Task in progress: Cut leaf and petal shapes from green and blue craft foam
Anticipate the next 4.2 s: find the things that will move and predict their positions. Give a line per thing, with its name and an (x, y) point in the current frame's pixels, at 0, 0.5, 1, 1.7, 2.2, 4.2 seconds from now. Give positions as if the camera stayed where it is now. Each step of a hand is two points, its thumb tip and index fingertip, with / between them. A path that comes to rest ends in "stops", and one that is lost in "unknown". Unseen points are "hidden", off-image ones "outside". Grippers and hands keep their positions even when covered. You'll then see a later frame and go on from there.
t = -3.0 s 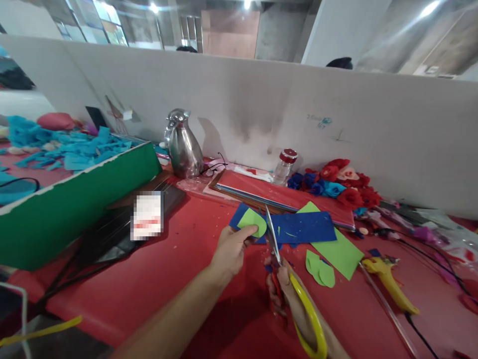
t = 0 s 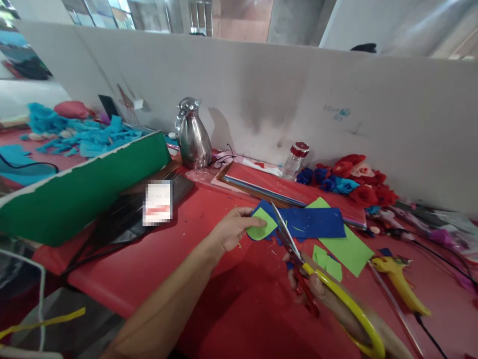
large scissors with yellow and red handles: hidden hidden (307, 274) (309, 276) hidden (315, 255)
green foam petal template: (261, 224) (262, 229) (260, 228) (263, 237) (261, 220) (250, 207)
folded blue petal strip: (264, 209) (265, 212) (265, 212) (261, 222) (272, 230) (268, 226)
left hand: (269, 224)/(267, 219) (269, 230)/(267, 226) (268, 230)/(266, 225) (271, 240)/(269, 232) (268, 221)/(266, 217) (256, 209)/(253, 204)

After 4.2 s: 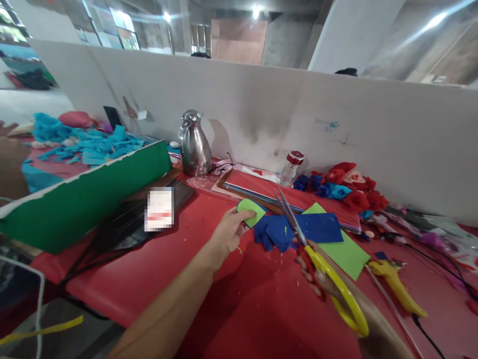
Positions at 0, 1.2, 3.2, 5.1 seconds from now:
large scissors with yellow and red handles: (314, 258) (311, 273) (310, 278) (291, 292)
green foam petal template: (251, 211) (261, 221) (264, 231) (256, 223)
folded blue petal strip: (269, 229) (268, 236) (265, 239) (280, 237)
left hand: (257, 213)/(254, 209) (267, 226)/(266, 220) (268, 238)/(269, 231) (250, 222)/(256, 213)
right hand: (311, 270)/(299, 243) (303, 275)/(285, 262) (296, 281)/(286, 269) (305, 240)/(301, 240)

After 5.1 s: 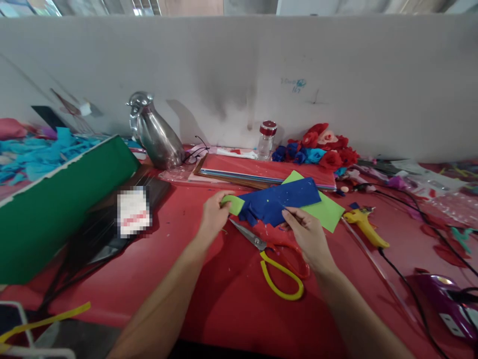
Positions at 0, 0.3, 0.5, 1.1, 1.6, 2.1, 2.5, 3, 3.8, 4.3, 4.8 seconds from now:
green foam petal template: (233, 204) (209, 208) stops
folded blue petal strip: (260, 212) (262, 212) (263, 214) (265, 216) (261, 217) (269, 220) (270, 220) (270, 215) (270, 218) (272, 224) (267, 213)
left hand: (230, 204)/(235, 194) (205, 205)/(211, 200) (233, 201)/(237, 195) (265, 214)/(253, 212) (272, 223)/(261, 212) (270, 219)/(269, 222) (268, 216)/(264, 220) (260, 208)/(252, 213) (263, 211)/(263, 216) (268, 211)/(268, 224) (255, 206)/(250, 211)
right hand: (281, 210)/(279, 210) (278, 212)/(279, 210) (275, 214)/(276, 214) (271, 220)/(273, 218) (272, 222)/(269, 224) (276, 219)/(273, 222) (278, 214)/(278, 219) (287, 209)/(287, 214) (285, 213)/(280, 206) (281, 214)/(278, 215) (285, 209)/(288, 215)

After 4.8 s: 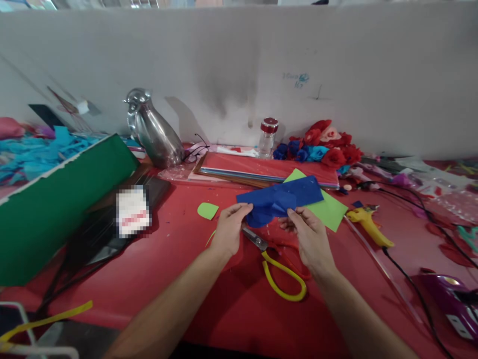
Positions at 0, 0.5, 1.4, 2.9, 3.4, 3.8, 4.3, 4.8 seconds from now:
folded blue petal strip: (269, 212) (270, 207) (292, 199) (270, 218) (272, 211) (272, 217) (272, 217) (272, 212)
left hand: (257, 205)/(252, 211) (254, 202)/(250, 206) (264, 218)/(256, 214) (268, 214)/(263, 215) (261, 212)/(256, 197) (267, 218)/(263, 201) (264, 215)/(260, 207) (274, 218)/(270, 219)
right hand: (287, 209)/(291, 214) (290, 211)/(294, 210) (326, 199)/(334, 203) (276, 216)/(276, 214) (290, 209)/(294, 209) (277, 218)/(279, 219) (282, 215)/(286, 215) (273, 223)/(273, 217)

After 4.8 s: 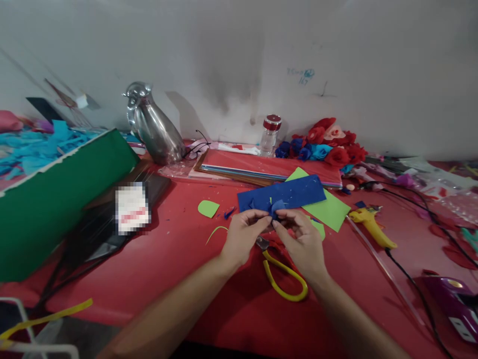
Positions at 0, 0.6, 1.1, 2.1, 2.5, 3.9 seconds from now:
folded blue petal strip: (274, 211) (275, 216) (277, 218) (274, 220) (271, 221) (287, 207)
left hand: (276, 218)/(272, 218) (273, 220)/(273, 221) (274, 220)/(272, 219) (270, 219)/(274, 218) (266, 220)/(272, 222) (263, 210)/(259, 209)
right hand: (275, 222)/(275, 216) (279, 221)/(277, 220) (281, 221)/(280, 220) (279, 219)/(284, 213) (277, 224)/(278, 218) (313, 206)/(321, 200)

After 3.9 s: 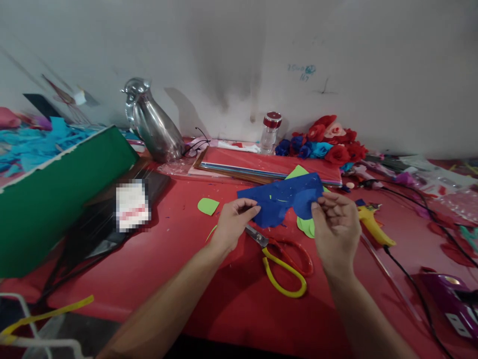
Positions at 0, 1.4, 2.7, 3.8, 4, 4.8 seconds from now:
folded blue petal strip: (287, 204) (272, 220) (271, 215) (271, 216) (268, 213) (272, 219)
left hand: (263, 207)/(258, 207) (271, 214)/(262, 212) stops
right hand: (313, 203)/(321, 198) (284, 216)/(280, 219) (282, 216)/(290, 207) (280, 213)/(282, 218) stops

